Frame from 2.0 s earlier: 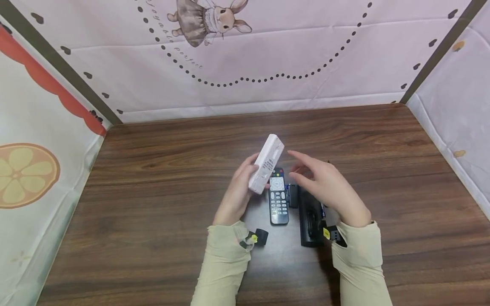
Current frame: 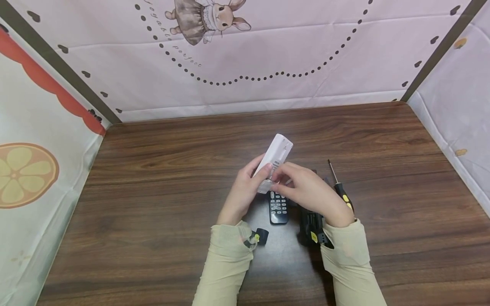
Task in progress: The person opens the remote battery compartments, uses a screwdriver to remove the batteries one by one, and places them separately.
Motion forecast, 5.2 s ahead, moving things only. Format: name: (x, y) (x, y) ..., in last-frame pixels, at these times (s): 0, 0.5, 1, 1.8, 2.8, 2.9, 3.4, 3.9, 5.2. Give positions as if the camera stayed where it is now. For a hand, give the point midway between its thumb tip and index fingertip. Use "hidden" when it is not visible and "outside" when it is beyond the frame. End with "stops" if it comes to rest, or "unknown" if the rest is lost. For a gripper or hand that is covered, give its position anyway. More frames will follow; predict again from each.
white remote control: (273, 162) (270, 161) (236, 152) (240, 152) (243, 153) stops
white battery cover: (264, 187) (263, 186) (262, 175) (255, 192) stops
black and yellow screwdriver: (340, 189) (340, 189) (340, 189) (340, 189) (340, 189) (340, 189) (340, 189) (337, 189) (304, 165)
blue battery: hidden hidden (238, 171) (240, 172) (243, 172) (244, 173) (247, 173) (247, 173) (252, 171)
green battery: hidden hidden (237, 176) (239, 177) (242, 177) (243, 177) (246, 178) (246, 178) (250, 176)
left hand: (262, 159) (258, 158) (225, 148) (227, 149) (230, 149) (231, 149) (234, 150) (235, 150) (238, 156)
right hand: (262, 184) (259, 183) (258, 175) (248, 185) (250, 180) (255, 177) (303, 164) (325, 180) (297, 165)

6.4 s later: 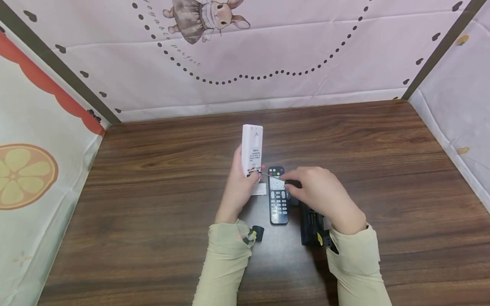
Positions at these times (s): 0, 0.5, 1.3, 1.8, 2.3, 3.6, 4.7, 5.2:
white remote control: (252, 153) (246, 154) (243, 152) (240, 152) (240, 152) (228, 151) stops
black and yellow screwdriver: (289, 181) (291, 179) (296, 178) (291, 177) (293, 173) (269, 190) (261, 190) (259, 190)
blue battery: hidden hidden hidden (250, 172) (249, 170) (242, 165) stops
left hand: (243, 157) (240, 157) (239, 155) (236, 154) (234, 152) (219, 149) (213, 151) (210, 151)
right hand: (273, 181) (273, 182) (277, 180) (275, 180) (275, 173) (249, 190) (245, 192) (243, 191)

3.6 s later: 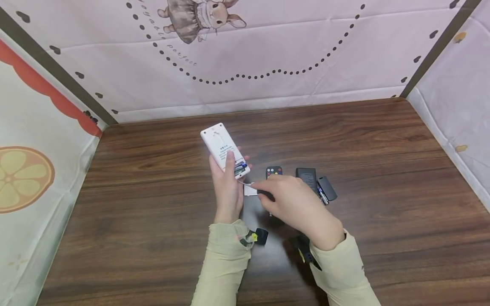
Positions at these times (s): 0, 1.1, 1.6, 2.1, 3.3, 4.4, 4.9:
white remote control: (225, 151) (223, 155) (223, 155) (219, 155) (217, 162) (213, 164) (210, 163)
black and yellow screwdriver: (262, 192) (252, 192) (252, 194) (249, 194) (249, 196) (249, 198) (245, 200)
blue battery: (239, 166) (238, 169) (237, 168) (236, 167) (235, 170) (230, 170) (226, 170)
green battery: (240, 170) (240, 172) (239, 172) (236, 171) (238, 173) (232, 173) (227, 173)
left hand: (216, 149) (210, 152) (207, 152) (198, 155) (197, 161) (192, 162) (197, 159)
right hand: (247, 191) (242, 193) (240, 192) (243, 196) (240, 203) (237, 203) (235, 195)

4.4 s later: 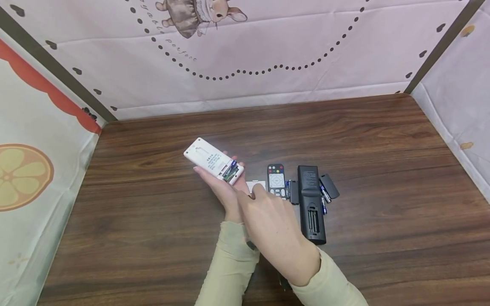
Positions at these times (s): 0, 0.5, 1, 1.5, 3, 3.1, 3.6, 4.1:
white remote control: (214, 162) (211, 161) (220, 154) (228, 155) (256, 153) (256, 154) (240, 153) (237, 172)
black and yellow screwdriver: (250, 197) (246, 199) (275, 172) (286, 167) (293, 165) (292, 166) (300, 161) (324, 156)
blue battery: (230, 168) (226, 168) (233, 165) (241, 170) (265, 172) stops
green battery: (232, 173) (227, 173) (233, 169) (240, 174) (264, 179) stops
left hand: (192, 160) (197, 157) (214, 152) (223, 157) (247, 150) (246, 150) (232, 148) (225, 159)
right hand: (238, 202) (236, 194) (262, 172) (272, 166) (278, 165) (278, 164) (287, 161) (310, 154)

